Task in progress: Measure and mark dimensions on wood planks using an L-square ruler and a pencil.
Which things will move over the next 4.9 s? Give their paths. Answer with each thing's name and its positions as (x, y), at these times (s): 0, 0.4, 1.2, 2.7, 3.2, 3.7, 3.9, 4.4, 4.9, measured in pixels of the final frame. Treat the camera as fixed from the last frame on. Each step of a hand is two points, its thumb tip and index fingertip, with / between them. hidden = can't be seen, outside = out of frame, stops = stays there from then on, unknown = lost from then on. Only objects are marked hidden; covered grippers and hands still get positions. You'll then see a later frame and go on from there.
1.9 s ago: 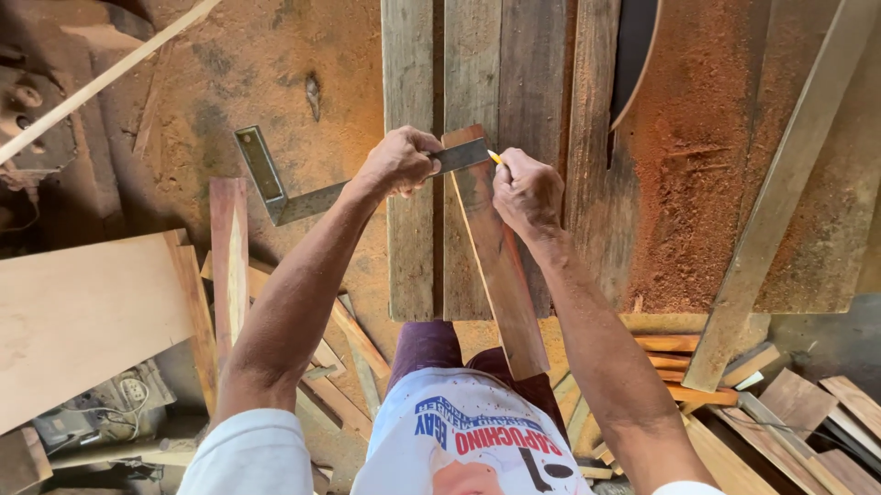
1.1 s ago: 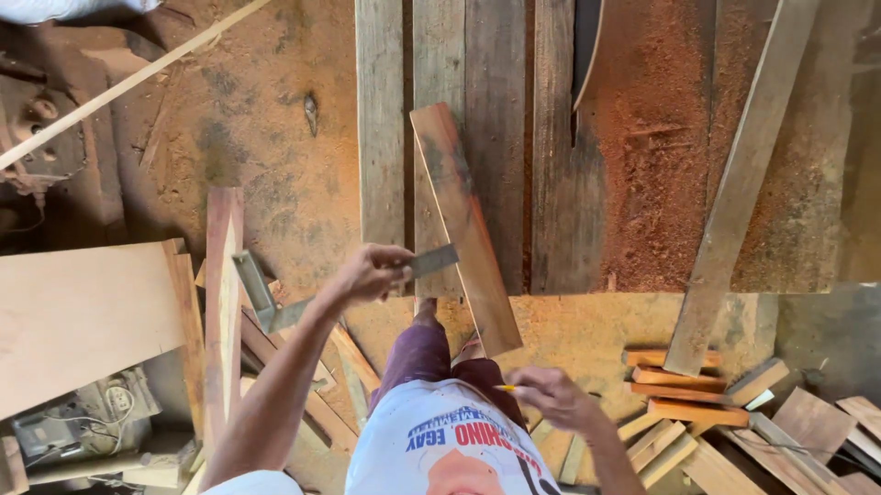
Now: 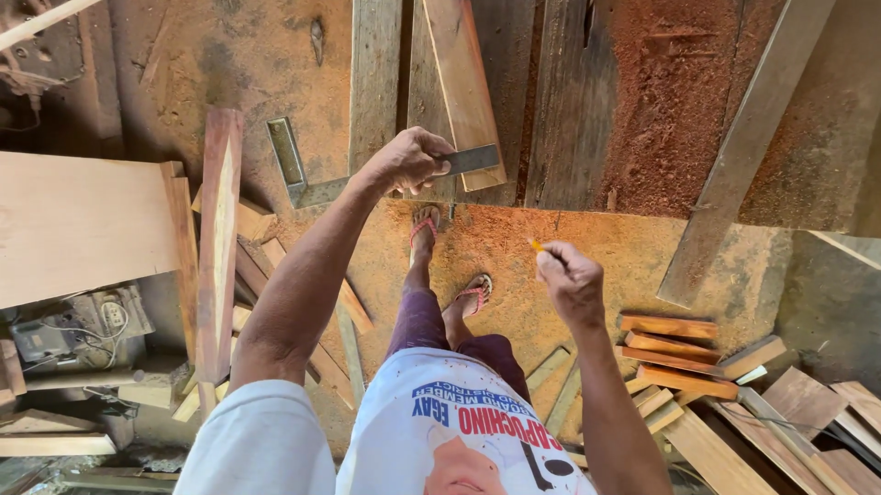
metal L-square ruler: (335, 188) (336, 190) (325, 209) (785, 152) stops
short yellow pencil: (537, 246) (513, 172) (513, 176) (648, 253) hidden hidden hidden hidden hidden
long gray wooden straightedge board: (754, 124) (754, 124) (754, 124) (748, 87) (496, 34) (420, 95) (423, 92) (426, 86) (428, 103)
left hand: (447, 166)/(460, 161) (446, 164)/(462, 158) (450, 203)/(453, 202) (615, 291)/(624, 266) (506, 299)/(496, 297) (437, 74)/(389, 14) (436, 72)/(394, 12) (440, 64)/outside (436, 66)/(401, 3)
right hand: (543, 255)/(537, 254) (530, 173)/(521, 178) (529, 185)/(522, 197) (643, 284)/(639, 264) (528, 258)/(521, 254) (476, 255)/(474, 260) (475, 249)/(473, 252) (473, 241)/(473, 246) (472, 241)/(474, 248)

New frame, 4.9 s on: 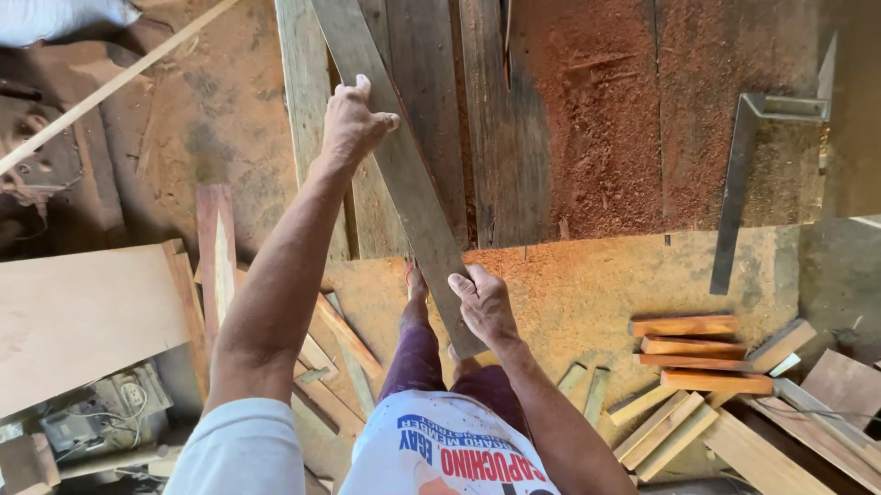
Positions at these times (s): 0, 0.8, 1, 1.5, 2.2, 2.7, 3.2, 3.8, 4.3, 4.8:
short yellow pencil: hidden (463, 264) (459, 241) (424, 185) outside (462, 284) (607, 226) (739, 173) (737, 182) (737, 182)
short reddish-brown wood plank: (391, 112) (391, 112) (391, 112) (391, 112) (391, 112) (391, 112) (391, 112) (391, 112) (391, 112) (411, 118)
long gray wooden straightedge board: (395, 154) (395, 175) (401, 178) (395, 169) (338, 99) (389, 173) (444, 145) (701, 85) stops
left hand: (395, 121)/(354, 73) (412, 168)/(352, 88) (413, 166)/(353, 89) (413, 166)/(352, 83) (402, 173)/(350, 97) (410, 169)/(352, 87) (360, 172)/(347, 173) (422, 351)/(422, 351) (411, 219)/(359, 212) (447, 147)/(414, 128)
right hand: (452, 277)/(456, 283) (467, 278)/(468, 275) (474, 249)/(469, 242) (443, 200)/(445, 202) outside (481, 288)/(477, 290) (557, 303)/(549, 301) (740, 177)/(744, 182) (582, 216)/(582, 220) (481, 267)/(507, 225)

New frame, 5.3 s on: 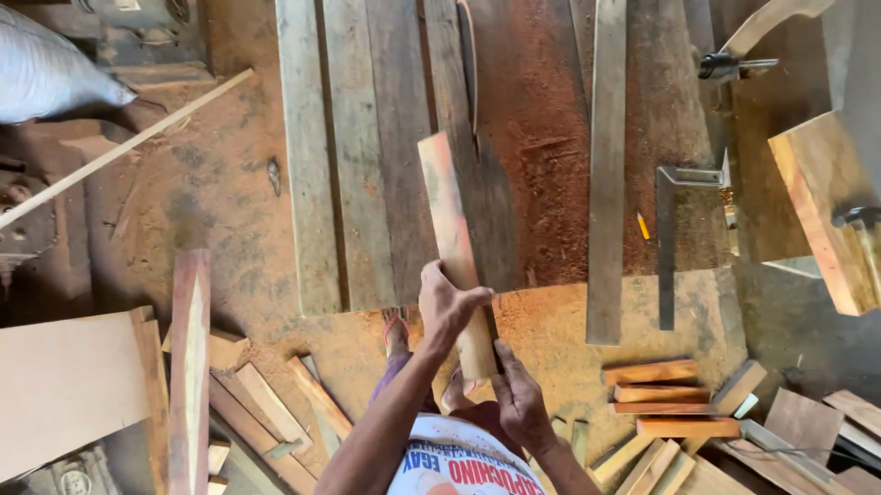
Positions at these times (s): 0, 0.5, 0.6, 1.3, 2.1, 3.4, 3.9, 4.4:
short reddish-brown wood plank: (456, 254) (483, 284) (484, 277) (484, 257) (486, 242) (479, 219) (479, 208) (475, 197)
left hand: (485, 294)/(444, 270) (492, 273)/(452, 231) (490, 271)/(452, 229) (485, 256)/(449, 213) (487, 246)/(452, 203) (485, 230)/(450, 186) (484, 221)/(450, 177) (481, 212)/(447, 167)
right hand: (498, 380)/(502, 347) (488, 394)/(507, 345) (488, 391)/(504, 342) (491, 373)/(496, 330) (489, 360)/(495, 319) (502, 336)/(492, 303) (496, 328)/(492, 292) (496, 316)/(490, 282)

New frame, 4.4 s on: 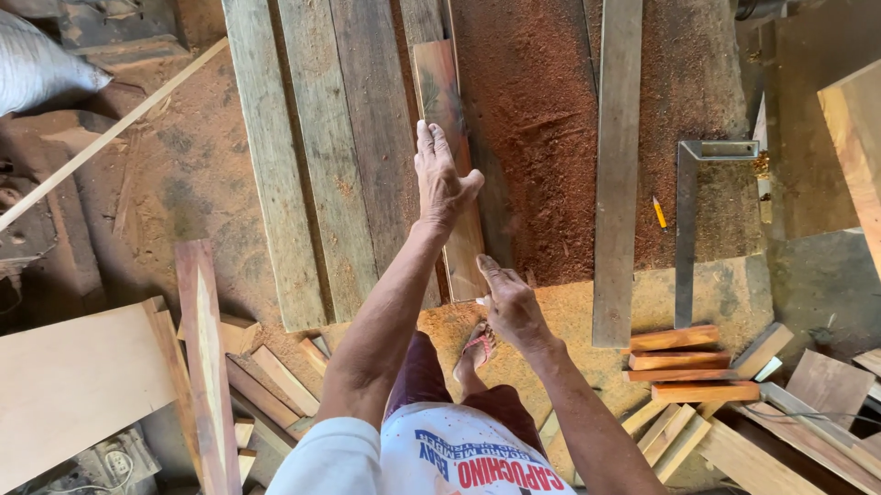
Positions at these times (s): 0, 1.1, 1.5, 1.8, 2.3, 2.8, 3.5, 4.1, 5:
short reddish-brown wood plank: (454, 169) (451, 158) (452, 152) (449, 149) (447, 137) (446, 127) (443, 109) (441, 98) (445, 80)
left hand: (472, 173)/(428, 124) (467, 288)/(450, 223) (451, 275)/(450, 216) (446, 271)/(449, 212) (450, 265)/(448, 202) (440, 251)/(446, 190) (452, 234)/(446, 173) (441, 221)/(444, 157) (437, 198)/(450, 148)
right hand: (493, 288)/(484, 254) (489, 276)/(485, 241) (487, 274)/(485, 236) (487, 269)/(485, 232) (487, 259)/(483, 223) (483, 246)/(482, 213) (482, 233)/(482, 196) (477, 221)/(479, 181) (494, 273)/(493, 256)

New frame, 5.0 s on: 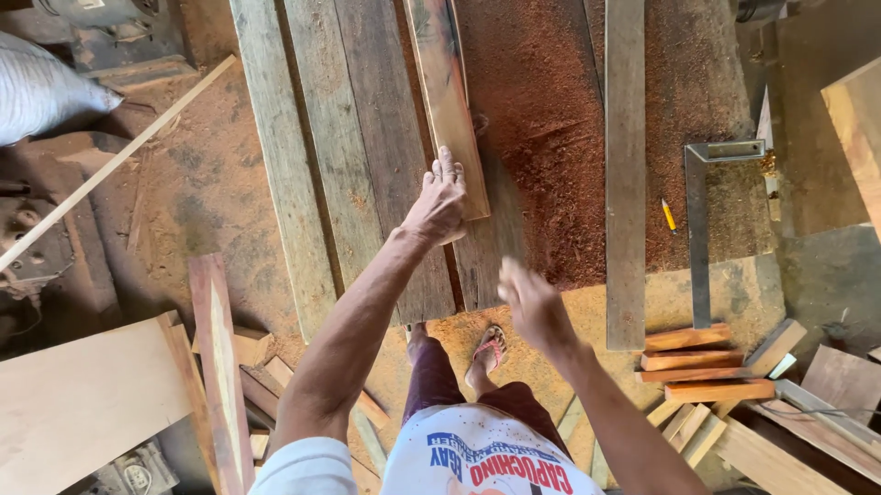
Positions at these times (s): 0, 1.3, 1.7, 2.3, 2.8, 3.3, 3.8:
short reddish-brown wood plank: (447, 94) (446, 77) (443, 73) (445, 67) (447, 61) (442, 54) (441, 50)
left hand: (443, 209)/(454, 160) (445, 185)/(449, 133) (441, 175)/(448, 126) (443, 162)/(447, 110) (442, 154)/(443, 104) (441, 148)/(439, 98) (438, 139)/(437, 94)
right hand: (503, 282)/(502, 265) (527, 386)/(526, 369) (527, 383)/(526, 367) (527, 379)/(527, 362) (526, 377)/(528, 361) (525, 376)/(530, 361) (530, 376)/(534, 363)

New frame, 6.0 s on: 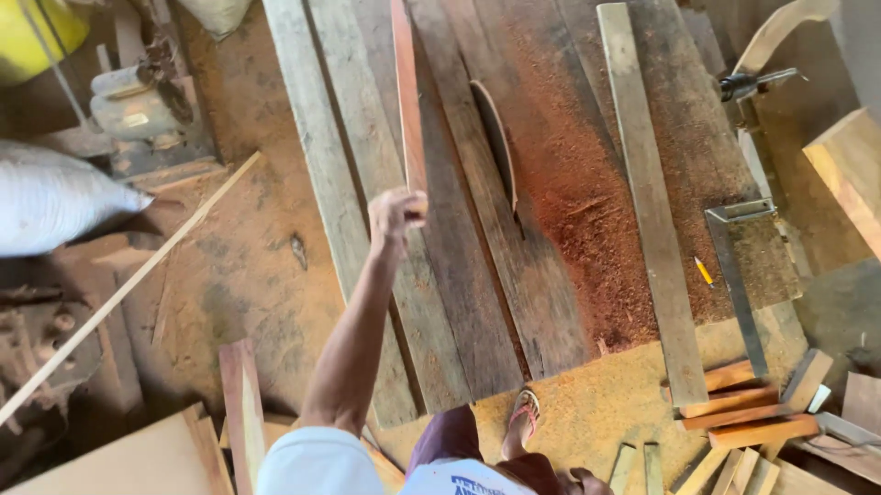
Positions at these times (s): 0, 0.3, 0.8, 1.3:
short reddish-brown wood plank: (407, 96) (421, 207) (429, 277) (429, 281)
left hand: (413, 195)/(415, 197) (446, 316)/(440, 300) (444, 408)/(480, 396) (439, 461)/(442, 466)
right hand: (564, 480)/(565, 469) (569, 460)/(574, 448) (596, 462)/(600, 451) (596, 486)/(594, 482)

